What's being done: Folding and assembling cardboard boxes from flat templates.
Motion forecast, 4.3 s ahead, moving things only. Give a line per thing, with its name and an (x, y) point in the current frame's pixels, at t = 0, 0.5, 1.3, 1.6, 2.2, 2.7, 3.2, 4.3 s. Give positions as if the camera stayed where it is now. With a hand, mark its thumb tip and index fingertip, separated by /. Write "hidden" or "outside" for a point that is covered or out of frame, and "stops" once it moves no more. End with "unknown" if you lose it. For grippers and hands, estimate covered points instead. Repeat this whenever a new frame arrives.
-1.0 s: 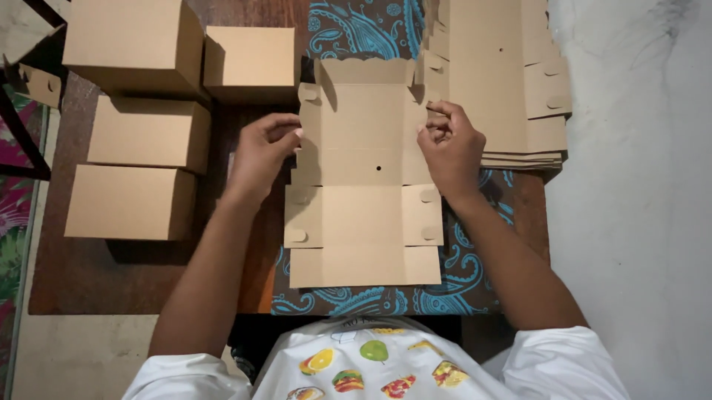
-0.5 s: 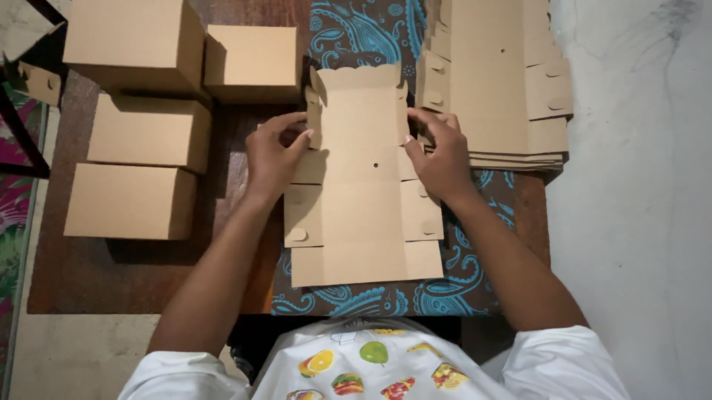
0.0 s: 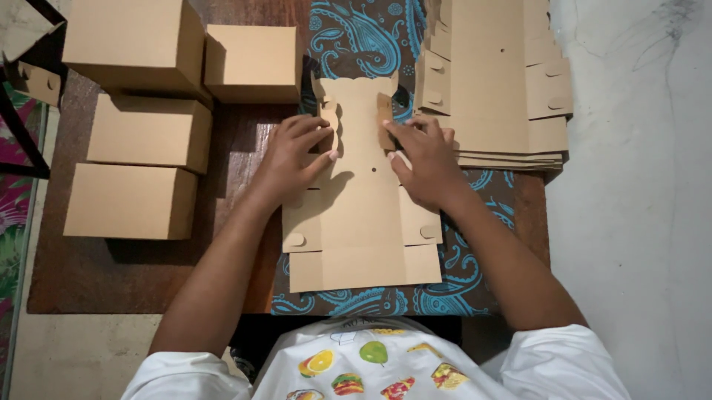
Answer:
flat brown cardboard box template: (359, 181) (360, 181) (360, 181) (357, 182) (357, 181) (360, 182) (358, 181) (362, 155)
left hand: (335, 156)/(331, 132) (323, 156)/(331, 141) (326, 153)/(329, 144) (330, 152)/(328, 147) (330, 151)/(326, 145) (314, 163)/(314, 139) (299, 160)/(303, 140) (316, 145)/(309, 126)
right hand: (395, 157)/(386, 128) (384, 157)/(378, 135) (378, 167)/(381, 134) (376, 169)/(382, 137) (376, 170)/(385, 145) (402, 156)/(412, 130) (421, 159)/(411, 132) (412, 140)/(416, 122)

